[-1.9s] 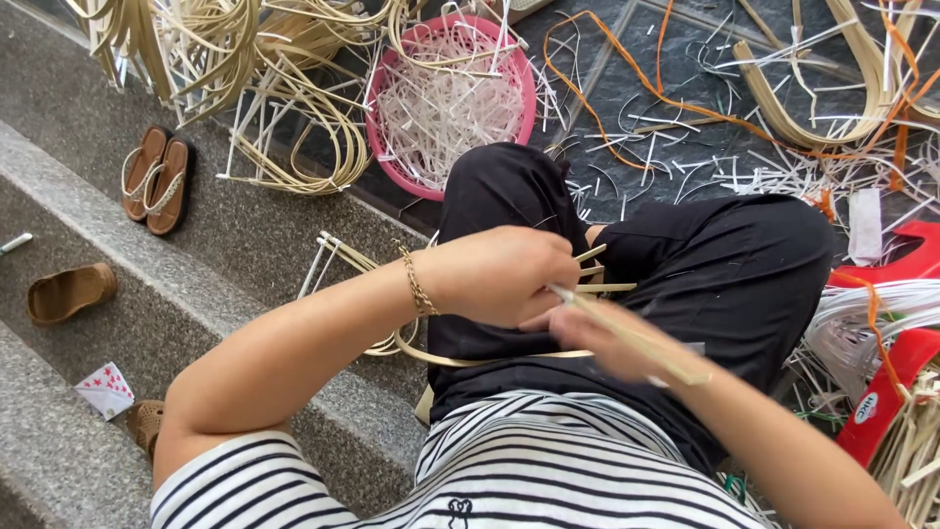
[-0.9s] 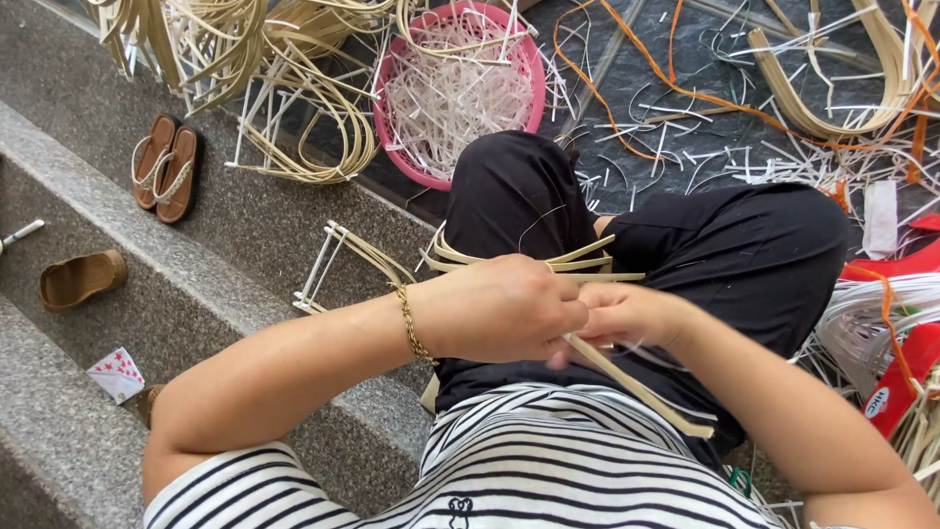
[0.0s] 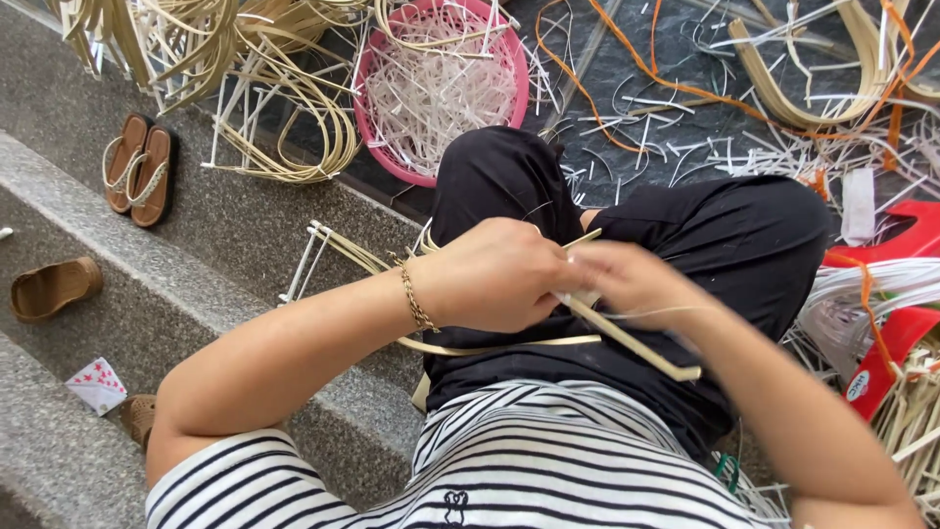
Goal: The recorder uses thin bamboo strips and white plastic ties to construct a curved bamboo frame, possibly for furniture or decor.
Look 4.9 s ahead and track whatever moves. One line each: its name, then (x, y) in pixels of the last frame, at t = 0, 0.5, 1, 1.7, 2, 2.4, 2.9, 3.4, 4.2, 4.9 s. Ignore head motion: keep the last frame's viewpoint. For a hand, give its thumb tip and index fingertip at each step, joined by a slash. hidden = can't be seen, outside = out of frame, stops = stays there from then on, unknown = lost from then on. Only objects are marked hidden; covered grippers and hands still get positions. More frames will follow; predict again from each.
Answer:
bamboo strip frame piece: (580, 309) (580, 299) (572, 329) (571, 277) (568, 274) (571, 300) (569, 300) (574, 299) (587, 318) (586, 299)
white plastic strip: (624, 314) (554, 297) (660, 327) (577, 248) (771, 323) (596, 258) (606, 264) (594, 252) (640, 332) (591, 263)
left hand: (554, 300)/(547, 294) (542, 298)/(550, 286) (548, 320)/(536, 307) (529, 264)/(514, 260) (537, 268)/(525, 269) (551, 302)/(537, 289) (545, 293)/(530, 291) (558, 300)/(541, 292) (572, 332)/(572, 304) (571, 304)/(551, 295)
right hand: (566, 285)/(552, 288) (548, 324)/(546, 334) (584, 285)/(581, 309) (595, 255)/(584, 259) (594, 296)/(585, 302) (612, 249)/(602, 265) (618, 264)/(624, 284) (607, 236)/(597, 256) (579, 291)/(561, 302) (598, 264)/(593, 286)

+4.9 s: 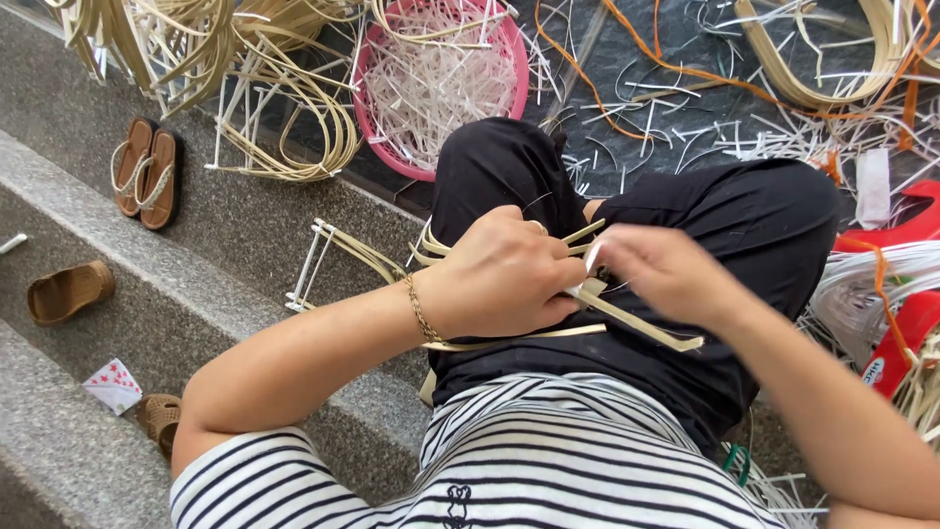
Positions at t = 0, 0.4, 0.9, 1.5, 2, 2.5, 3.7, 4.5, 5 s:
bamboo strip frame piece: (585, 297) (589, 303) (584, 300) (580, 273) (585, 300) (579, 308) (570, 312) (571, 302) (569, 295)
white plastic strip: (592, 257) (628, 318) (596, 256) (569, 308) (565, 314) (680, 353) (697, 363) (697, 342) (603, 282)
left hand: (570, 302)/(549, 293) (566, 303)/(548, 296) (563, 296)/(547, 291) (544, 274)/(535, 272) (563, 303)/(550, 293) (569, 314)/(552, 301) (566, 322)/(545, 309) (561, 306)/(544, 300) (559, 298)/(545, 293)
right hand: (599, 259)/(595, 281) (587, 277)/(574, 287) (603, 272)/(596, 283) (591, 331)/(572, 329) (572, 328)/(553, 336) (592, 272)/(579, 288) (590, 290)/(579, 309) (592, 280)/(581, 295) (602, 298)/(585, 307)

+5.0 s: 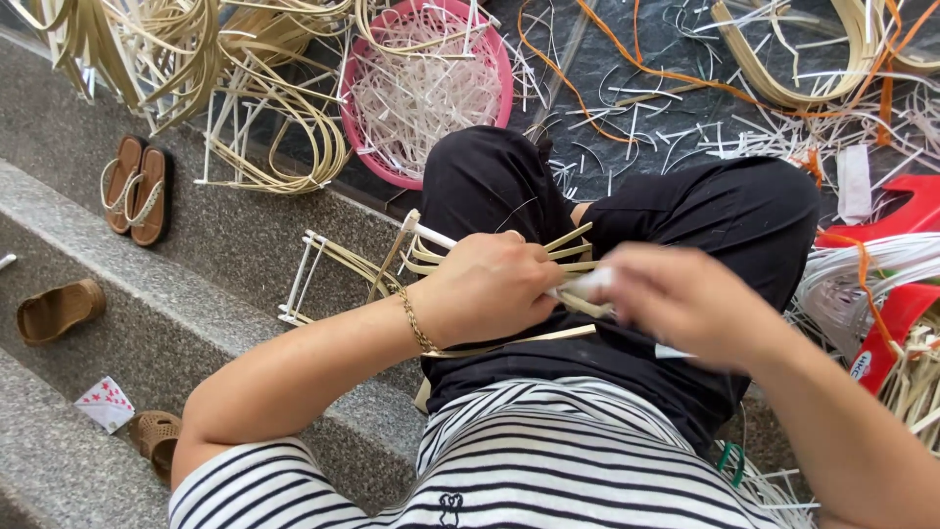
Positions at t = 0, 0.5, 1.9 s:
white plastic strip: (595, 281) (689, 328) (577, 276)
left hand: (551, 299)/(537, 294) (553, 297)/(540, 291) (564, 319)/(547, 308)
right hand: (593, 297)/(578, 307) (577, 341)/(560, 345) (575, 294)/(569, 314)

